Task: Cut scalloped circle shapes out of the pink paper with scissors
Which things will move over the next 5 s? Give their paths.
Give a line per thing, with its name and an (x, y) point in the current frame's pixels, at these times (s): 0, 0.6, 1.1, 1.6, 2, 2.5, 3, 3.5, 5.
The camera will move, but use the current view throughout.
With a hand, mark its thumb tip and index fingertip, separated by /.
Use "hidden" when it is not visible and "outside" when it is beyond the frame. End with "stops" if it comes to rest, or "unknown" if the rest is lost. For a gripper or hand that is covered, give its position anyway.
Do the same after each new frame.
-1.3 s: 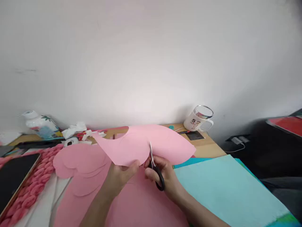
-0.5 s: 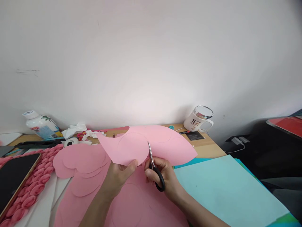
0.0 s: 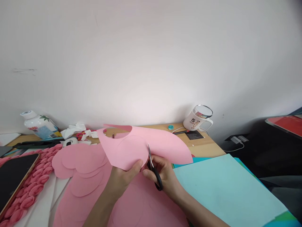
pink paper sheet with cut-outs: (144, 144) (144, 144) (144, 143) (143, 143) (146, 143) (148, 141) (145, 140) (145, 139) (166, 137)
left hand: (141, 159)/(140, 153) (141, 159)/(139, 149) (140, 159)/(138, 154) (138, 159)/(136, 162) (144, 162)/(138, 171) (144, 163)/(139, 172) (142, 162)/(138, 169) (141, 162)/(136, 169) (144, 160)/(144, 154)
right hand: (141, 175)/(146, 171) (143, 174)/(146, 171) (142, 174)/(147, 173) (142, 174)/(148, 178) (141, 175)/(144, 171) (141, 176)/(150, 172) (144, 175)/(147, 174) (144, 174)/(148, 174) (142, 172)/(150, 172)

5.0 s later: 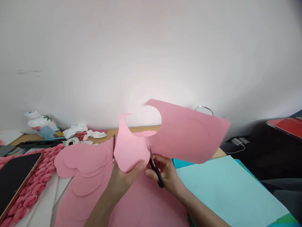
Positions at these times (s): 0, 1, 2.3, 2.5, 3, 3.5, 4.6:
pink paper sheet with cut-outs: (168, 137) (161, 139) (165, 136) (165, 136) (169, 139) (171, 138) (175, 144)
left hand: (145, 160)/(145, 155) (145, 160)/(143, 150) (146, 160)/(143, 149) (145, 160)/(143, 152) (142, 160)/(142, 156) (142, 158)/(141, 156) (143, 159)/(138, 145)

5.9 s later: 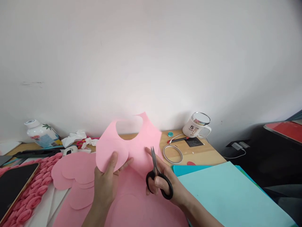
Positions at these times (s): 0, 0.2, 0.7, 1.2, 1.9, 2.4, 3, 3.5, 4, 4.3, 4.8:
black-handled scissors: (157, 175) (151, 181) (149, 184) (154, 180) (155, 178) stops
pink paper sheet with cut-outs: (138, 148) (123, 149) (148, 153) (156, 157) (156, 157) (156, 157) (157, 157) (156, 157) (157, 158) (157, 159) (158, 162)
left hand: (120, 154)/(118, 149) (121, 155)/(118, 149) (129, 157)/(127, 154) (139, 165)/(135, 159) (139, 163)/(131, 155) (139, 162)/(133, 156) (139, 162)/(134, 158) (138, 162)/(133, 158) (137, 162)/(131, 155) (138, 165)/(134, 164) (136, 165)/(134, 163)
right hand: (153, 182)/(148, 149) (146, 191)/(140, 156) (142, 200)/(140, 186) (147, 193)/(147, 185) (147, 191)/(149, 183) (147, 189)/(150, 183) (147, 187)/(151, 184) (146, 187)/(152, 185) (145, 186)/(150, 186) (145, 186)/(148, 186) (144, 184)/(148, 186)

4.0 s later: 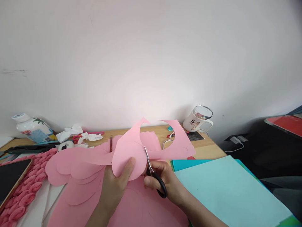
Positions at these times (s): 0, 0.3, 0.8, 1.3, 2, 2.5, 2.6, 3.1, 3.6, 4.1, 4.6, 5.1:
left hand: (135, 158)/(129, 151) (136, 161)/(132, 160) (134, 161)/(132, 159) (144, 165)/(144, 170) (143, 165)/(144, 160) (143, 165)/(145, 170) (143, 166)/(145, 172) (142, 165)/(145, 165) (142, 163)/(141, 158) (139, 162)/(138, 154) (137, 160)/(135, 150) (138, 160)/(135, 154)

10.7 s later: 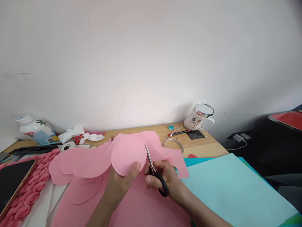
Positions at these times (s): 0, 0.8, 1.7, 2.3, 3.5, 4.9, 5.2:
black-handled scissors: (153, 171) (152, 173) (154, 172) (153, 172) (153, 171) (159, 157) (175, 152)
pink paper sheet with cut-outs: (158, 153) (158, 153) (158, 153) (159, 153) (159, 151) (159, 151) (153, 165)
pink paper circle: hidden (127, 157) (128, 156) (127, 157) (128, 156) (72, 173) (72, 173)
left hand: (138, 161)/(137, 154) (139, 161)/(138, 159) (139, 161)/(136, 151) (139, 160)/(136, 153) (136, 159)/(134, 152) (113, 152)/(114, 138) (138, 181)/(149, 154)
right hand: (142, 183)/(147, 180) (141, 186)/(145, 179) (142, 184)/(145, 174) (142, 185)/(143, 174) (142, 180)/(147, 177) (152, 153)/(153, 157) (167, 145)/(166, 150)

